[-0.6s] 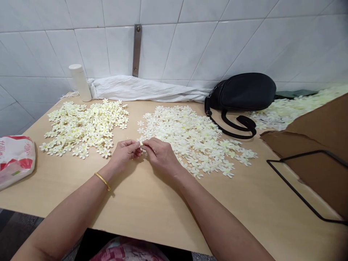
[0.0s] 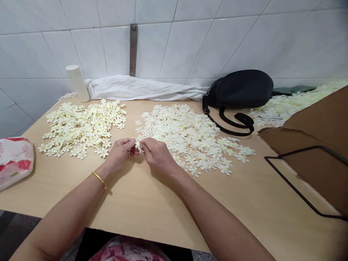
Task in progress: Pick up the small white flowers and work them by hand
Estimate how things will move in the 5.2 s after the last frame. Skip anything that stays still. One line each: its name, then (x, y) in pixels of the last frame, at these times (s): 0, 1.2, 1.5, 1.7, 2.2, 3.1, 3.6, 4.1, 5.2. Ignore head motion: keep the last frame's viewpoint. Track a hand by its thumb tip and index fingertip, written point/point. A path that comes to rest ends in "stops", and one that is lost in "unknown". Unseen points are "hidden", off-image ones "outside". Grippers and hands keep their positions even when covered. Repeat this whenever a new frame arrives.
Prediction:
right hand: (143, 145)/(141, 152) (143, 144)/(139, 149) (143, 144)/(140, 150) (142, 144)/(140, 152) (145, 147)/(143, 156) (143, 145)/(141, 154) (144, 145)/(140, 148) (145, 143)/(142, 148) (143, 144)/(137, 144)

